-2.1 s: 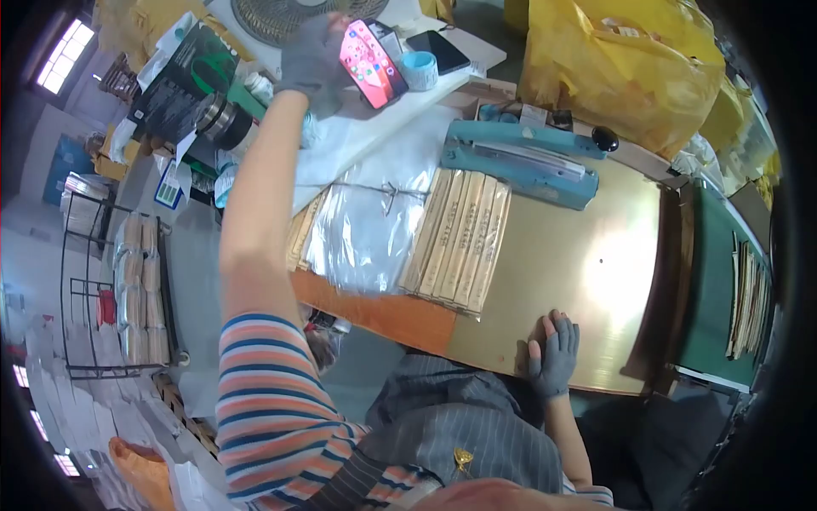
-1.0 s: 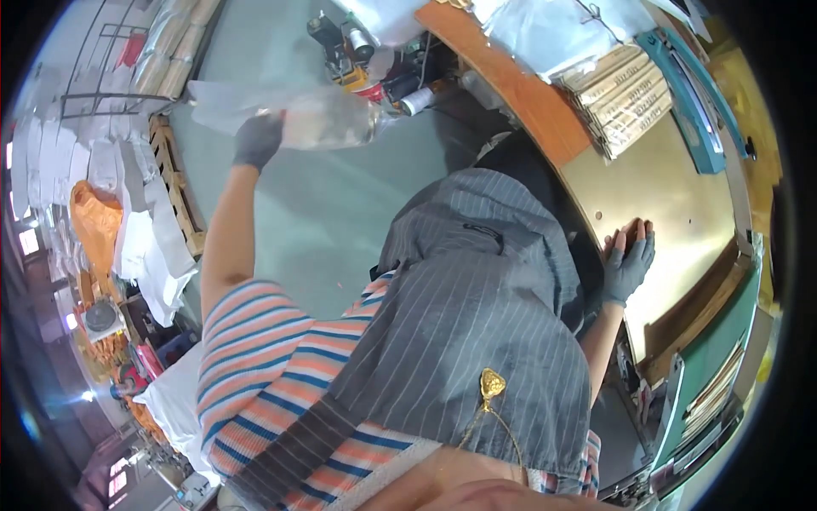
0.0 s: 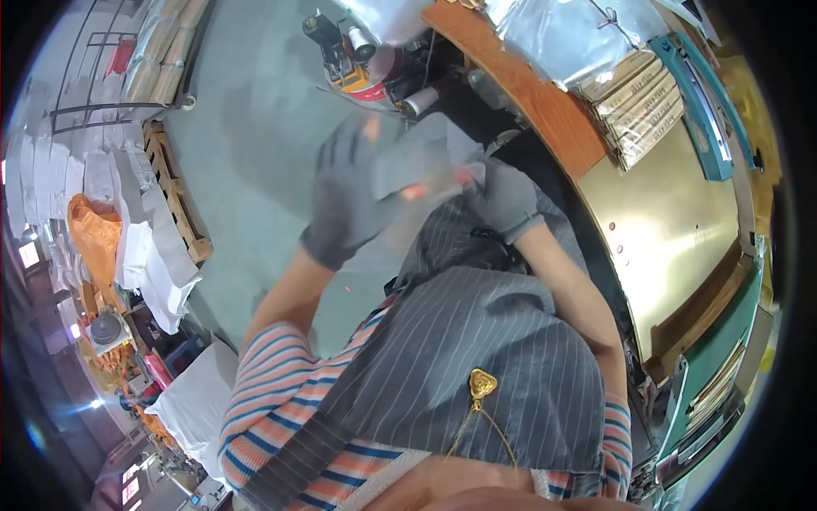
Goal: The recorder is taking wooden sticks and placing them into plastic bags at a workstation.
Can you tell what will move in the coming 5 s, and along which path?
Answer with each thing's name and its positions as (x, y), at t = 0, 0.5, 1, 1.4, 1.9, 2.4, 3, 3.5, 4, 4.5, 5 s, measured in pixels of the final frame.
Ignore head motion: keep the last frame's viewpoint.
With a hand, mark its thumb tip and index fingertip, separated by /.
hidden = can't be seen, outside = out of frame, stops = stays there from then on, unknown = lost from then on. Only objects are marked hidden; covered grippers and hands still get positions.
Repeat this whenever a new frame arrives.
large translucent plastic bag: (406, 181) (374, 150) (394, 87) hidden hidden hidden hidden hidden hidden hidden hidden
left hand: (418, 189)/(394, 166) (274, 122)/(272, 145) (311, 23)/(312, 12) (653, 192)/(665, 173) (669, 190)/(678, 167) stops
right hand: (461, 183)/(472, 168) (477, 106)/(477, 116) (600, 127)/(603, 129) (654, 269)/(669, 278) (655, 268)/(670, 279) unknown

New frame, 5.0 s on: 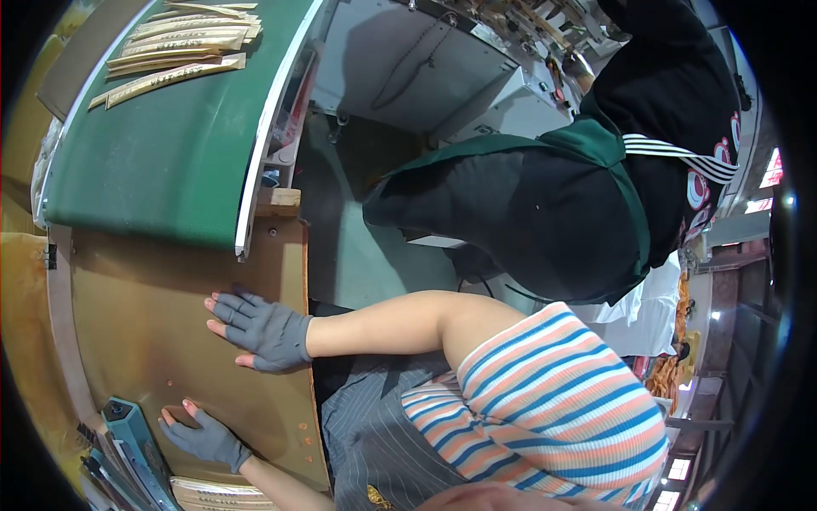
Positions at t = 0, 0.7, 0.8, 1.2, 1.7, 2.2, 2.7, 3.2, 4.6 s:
right hand: (243, 363)/(213, 321) (241, 360)/(213, 320) (241, 360)/(214, 320) (237, 359)/(210, 319) (214, 337)/(203, 286) unknown

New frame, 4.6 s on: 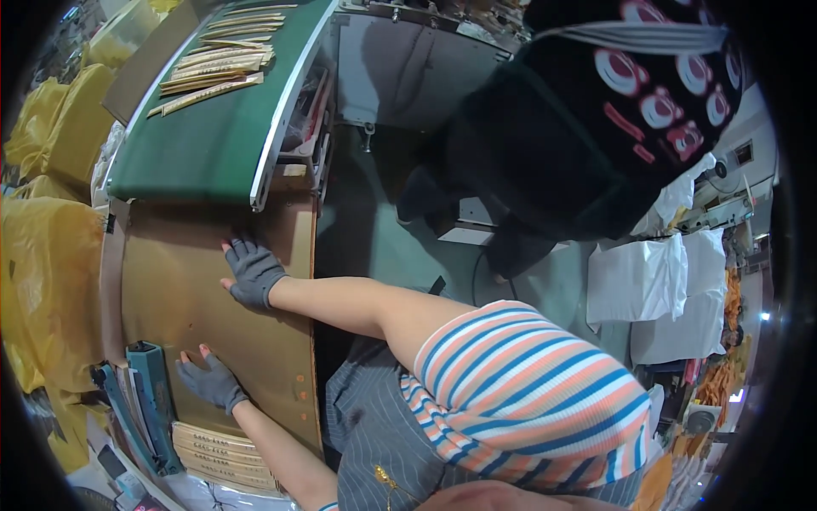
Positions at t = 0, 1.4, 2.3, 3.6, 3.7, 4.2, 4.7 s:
left hand: (201, 348)/(180, 354) (212, 340)/(190, 348) (198, 353)/(175, 375) stops
right hand: (226, 283)/(229, 241) (234, 273)/(233, 231) (205, 251)/(205, 213) stops

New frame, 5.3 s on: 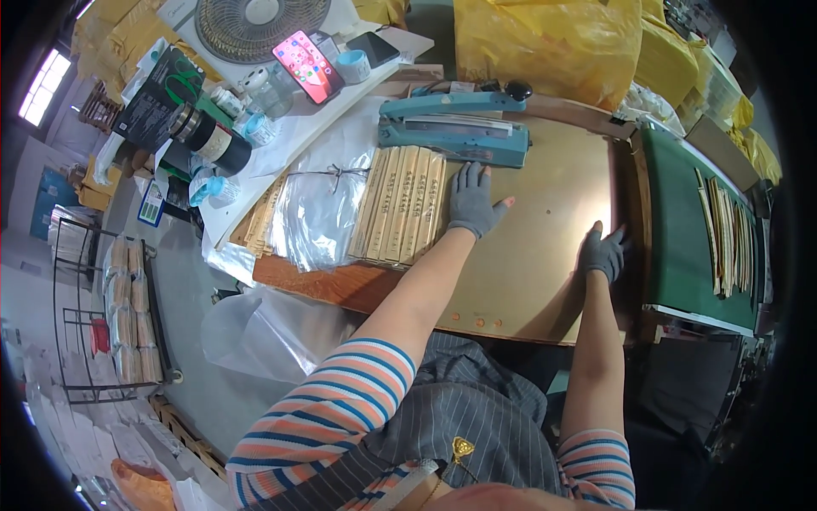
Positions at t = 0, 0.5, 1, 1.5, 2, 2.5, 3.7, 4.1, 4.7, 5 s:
right hand: (600, 224)/(626, 226) (587, 218)/(607, 223) (593, 217)/(617, 223) unknown

